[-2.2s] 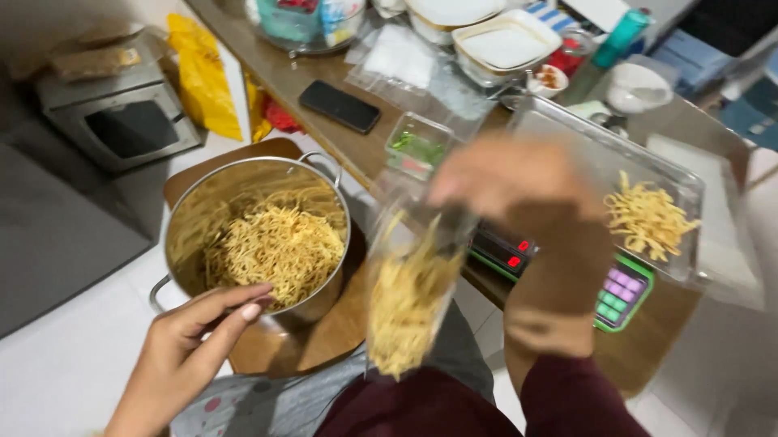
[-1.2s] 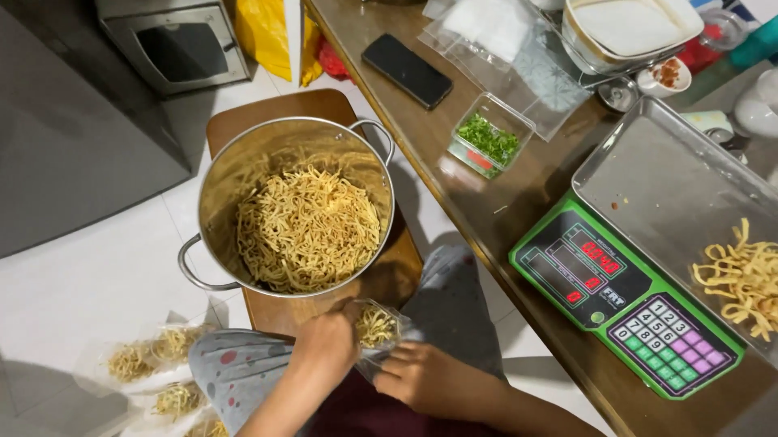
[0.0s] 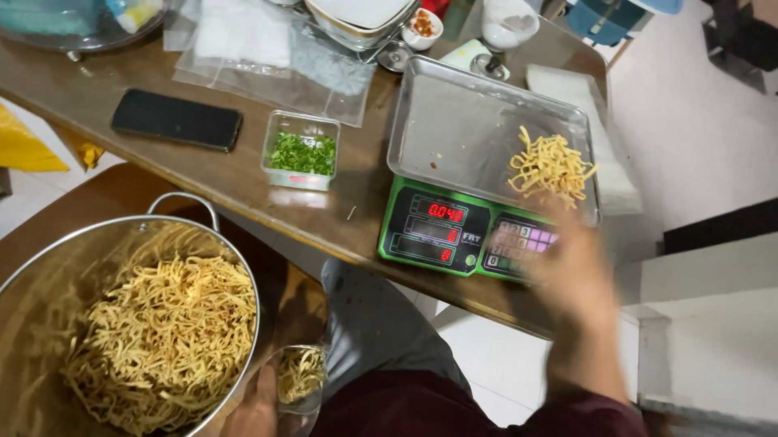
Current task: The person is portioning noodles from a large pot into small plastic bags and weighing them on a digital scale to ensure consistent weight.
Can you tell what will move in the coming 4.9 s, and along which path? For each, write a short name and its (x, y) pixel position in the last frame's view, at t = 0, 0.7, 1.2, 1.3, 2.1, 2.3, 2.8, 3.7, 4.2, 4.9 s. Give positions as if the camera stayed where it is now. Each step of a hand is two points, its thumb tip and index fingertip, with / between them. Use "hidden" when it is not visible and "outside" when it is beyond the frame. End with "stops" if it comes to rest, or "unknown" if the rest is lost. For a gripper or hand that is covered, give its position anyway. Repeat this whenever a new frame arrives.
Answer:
clear plastic bag of noodles: (299, 378) (302, 374) (304, 372) (303, 372) (303, 372) (304, 372) (301, 375) (295, 391) (285, 398) (282, 401)
large handful of yellow noodles: (550, 165) (535, 155) (525, 148) (521, 149) (526, 129) (530, 117) (548, 94) (298, 357) (267, 391) (277, 399)
right hand: (493, 238)/(520, 202) (534, 186)/(539, 147) (517, 167)/(547, 116) (507, 181)/(532, 117) (541, 129)/(542, 116) (545, 120)/(547, 108) (557, 106)/(562, 95) (319, 349)/(305, 336) (286, 394)/(265, 386) (281, 374)/(269, 388)

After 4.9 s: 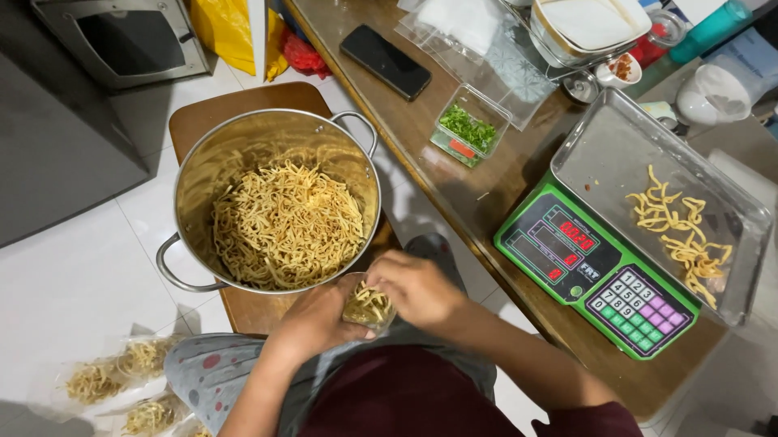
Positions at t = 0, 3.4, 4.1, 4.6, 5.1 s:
clear plastic bag of noodles: (367, 306) (380, 301) (390, 300) (379, 311) (389, 299)
small handful of yellow noodles: (698, 260) (739, 200) (500, 235) (382, 302) (392, 294)
left hand: (368, 343)/(363, 283) (351, 317)/(372, 270) (394, 333)/(379, 271) (386, 324)/(376, 287) (387, 331)/(368, 309)
right hand: (381, 283)/(370, 286) (724, 208)/(739, 200) (491, 249)/(497, 232) (391, 308)/(385, 293) (430, 287)/(408, 295)

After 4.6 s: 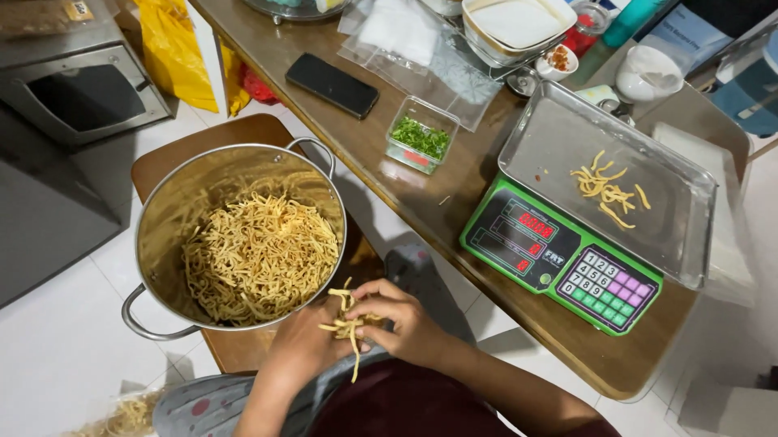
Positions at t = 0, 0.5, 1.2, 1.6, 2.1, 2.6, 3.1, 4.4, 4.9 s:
clear plastic bag of noodles: (351, 334) (356, 321) (358, 319) (358, 322) (363, 318) (359, 321) (362, 322) (356, 321) (356, 316)
small clump of yellow noodle strands: (607, 188) (607, 188) (607, 188) (607, 188) (607, 188) (593, 194) (595, 195) (584, 186) (582, 187)
left hand: (359, 346)/(345, 310) (361, 353)/(340, 334) (316, 338)/(338, 308) (329, 338)/(347, 304) (343, 320)/(360, 289) (336, 332)/(356, 293) (339, 324)/(357, 291) (361, 351)/(345, 294) (361, 346)/(344, 290)
right hand: (357, 330)/(349, 317) (393, 304)/(371, 316) (396, 319)/(381, 335) (413, 314)/(386, 319) (626, 223)/(620, 142) (606, 202)/(590, 183) (619, 176)/(613, 173) (576, 174)/(568, 163) (562, 202)/(574, 161)

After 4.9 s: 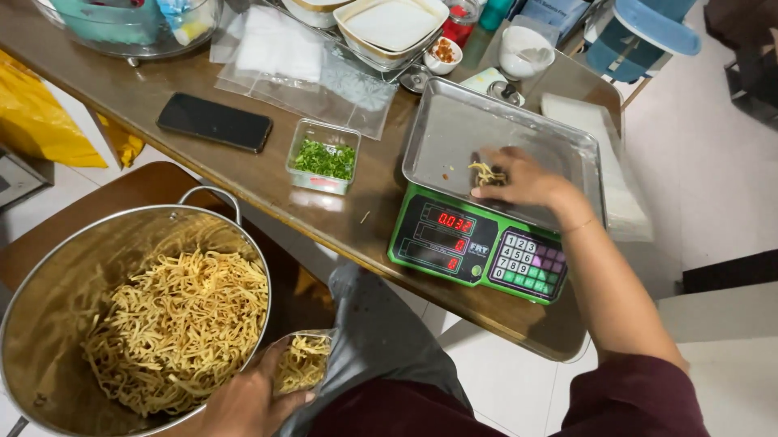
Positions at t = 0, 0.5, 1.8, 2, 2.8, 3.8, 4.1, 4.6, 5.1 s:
clear plastic bag of noodles: (303, 363) (304, 362) (305, 366) (302, 367) (290, 380) outside outside outside outside
small clump of yellow noodle strands: (489, 175) (494, 182) (513, 181) (521, 170) hidden hidden hidden hidden hidden
left hand: (314, 395)/(283, 338) (313, 393)/(284, 336) (310, 396)/(289, 337) (310, 397)/(288, 338) (306, 413)/(280, 351) outside outside outside outside
right hand: (473, 194)/(476, 150) (496, 189)/(484, 178) (514, 189)/(515, 184) (523, 181)/(525, 174) (313, 371)/(262, 375) (303, 324)/(295, 320) (270, 341)/(260, 339) (223, 371)/(210, 368) (205, 374)/(194, 369)

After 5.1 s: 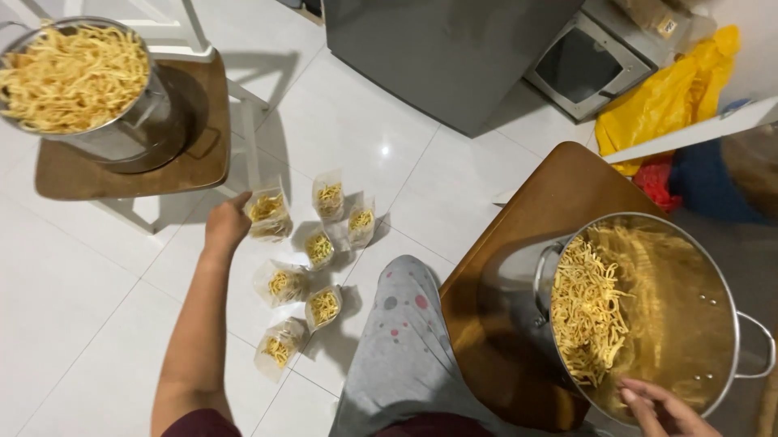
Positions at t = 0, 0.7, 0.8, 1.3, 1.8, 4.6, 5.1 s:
clear plastic bag of noodles: (267, 212) (285, 231) (283, 232) (279, 231) (278, 231) hidden (291, 246)
empty clear plastic bag: hidden hidden hidden hidden hidden outside (490, 348)
left hand: (233, 217)/(249, 192) (269, 247)/(275, 226) (269, 244)/(276, 226) (265, 237)/(273, 226) (257, 244)/(273, 226) (430, 322)/(437, 309) (389, 270)/(428, 303)
right hand: (621, 392)/(617, 376) (606, 374)/(605, 366) (603, 371)/(601, 363) (590, 352)/(586, 344) (596, 360)/(595, 351) outside outside

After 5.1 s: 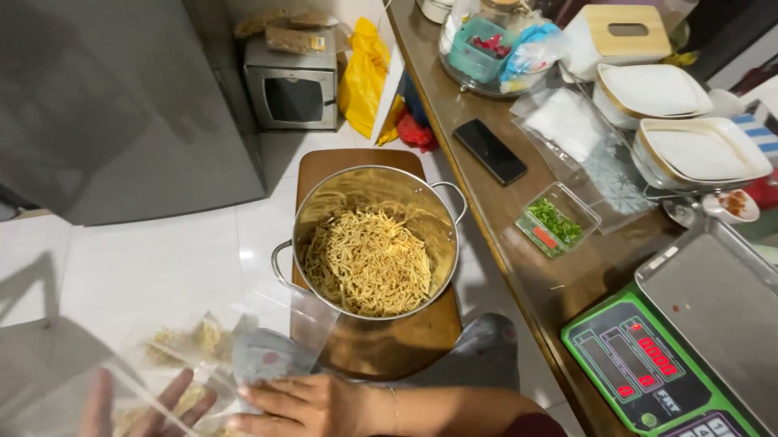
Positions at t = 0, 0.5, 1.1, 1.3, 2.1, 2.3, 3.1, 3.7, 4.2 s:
empty clear plastic bag: (225, 364) (238, 415) (311, 363) (321, 364) (313, 355) (324, 354) (310, 337) (303, 325) (296, 338)
left hand: (100, 384)/(174, 374) (226, 436)/(220, 417) (343, 408)/(300, 344) (348, 407)/(308, 345) (325, 387)/(314, 356) (317, 386)/(327, 375) (336, 373)/(336, 379) (325, 359)/(318, 351) (311, 374)/(314, 375)
right hand: outside/(241, 420) outside/(260, 422) (324, 404)/(313, 371) (332, 397)/(323, 379) (333, 383)/(326, 386) (345, 377)/(337, 381) (347, 365)/(339, 357) (329, 350)/(340, 325) (318, 368)/(323, 364)

